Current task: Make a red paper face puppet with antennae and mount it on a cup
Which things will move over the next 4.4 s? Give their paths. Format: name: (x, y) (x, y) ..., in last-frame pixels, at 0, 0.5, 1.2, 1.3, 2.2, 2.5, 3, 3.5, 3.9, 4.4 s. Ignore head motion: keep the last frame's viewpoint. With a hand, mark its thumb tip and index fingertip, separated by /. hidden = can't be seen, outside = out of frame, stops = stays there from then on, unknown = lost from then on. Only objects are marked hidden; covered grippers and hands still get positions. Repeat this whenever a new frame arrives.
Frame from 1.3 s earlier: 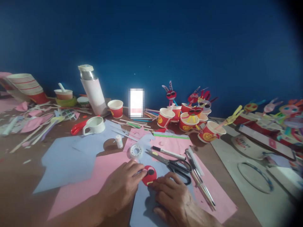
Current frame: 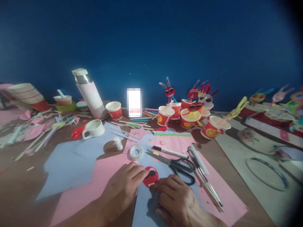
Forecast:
red paper face with black eyes: (151, 177) (151, 177) (151, 177) (151, 177) (151, 177) (151, 177) (149, 182) (148, 180) (145, 177) (144, 176)
left hand: (138, 179)/(151, 173) (136, 178)/(148, 175) (134, 172)/(144, 173) (134, 172)/(143, 172) (129, 169)/(138, 172) stops
right hand: (154, 206)/(156, 204) (157, 203)/(154, 203) (170, 175)/(168, 179) (169, 174)/(166, 177) (151, 165)/(149, 166) (151, 166)/(149, 167) (151, 169)/(151, 173) (151, 171)/(156, 170) (149, 155)/(152, 163) (146, 173)/(148, 178)

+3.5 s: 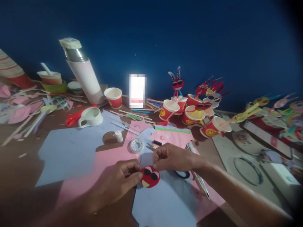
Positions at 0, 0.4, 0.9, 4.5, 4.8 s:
red paper face with black eyes: (150, 177) (147, 174) (146, 172) (146, 164) (150, 162)
right hand: (154, 169)/(159, 169) (155, 156)/(155, 161) (148, 170)/(150, 174) (148, 169)/(149, 174) (154, 164)/(152, 168)

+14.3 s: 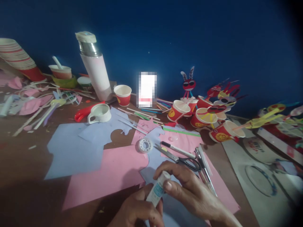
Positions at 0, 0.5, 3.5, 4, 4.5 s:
red paper face with black eyes: (164, 218) (173, 213) (157, 190) (159, 189) (158, 184)
white glue stick: (158, 189) (162, 183) hidden hidden (141, 166)
left hand: outside (163, 218)/outside (146, 193)/(152, 198) (148, 189)/(151, 196) (150, 184)/(157, 189)
right hand: (163, 183)/(156, 182) (172, 176)/(166, 172) unknown

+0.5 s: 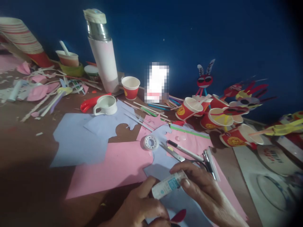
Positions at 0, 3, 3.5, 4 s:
red paper face with black eyes: (178, 218) (166, 195) (167, 193) (166, 187)
white glue stick: (169, 185) hidden hidden (146, 164)
left hand: (168, 222)/outside (154, 198)/(159, 201) (155, 193)/(158, 199) (158, 187)/(164, 192)

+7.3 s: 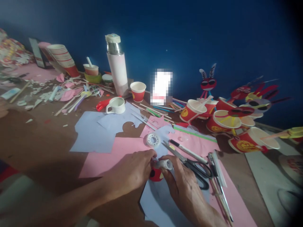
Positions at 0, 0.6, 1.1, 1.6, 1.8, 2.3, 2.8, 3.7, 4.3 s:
left hand: (151, 163)/(153, 166) (151, 164)/(152, 166) (149, 165)/(153, 166) (149, 165)/(151, 165) (149, 165)/(152, 166) (149, 164)/(152, 165) (149, 165)/(152, 165) (152, 174)/(152, 168) (151, 170)/(150, 169)
right hand: (165, 168)/(161, 163) (163, 168)/(159, 164) (161, 165)/(159, 161) (159, 165)/(159, 163) (160, 168)/(158, 165) (159, 163)/(160, 162) (160, 164)/(160, 163) (160, 162)/(161, 161) (166, 166)/(163, 161)

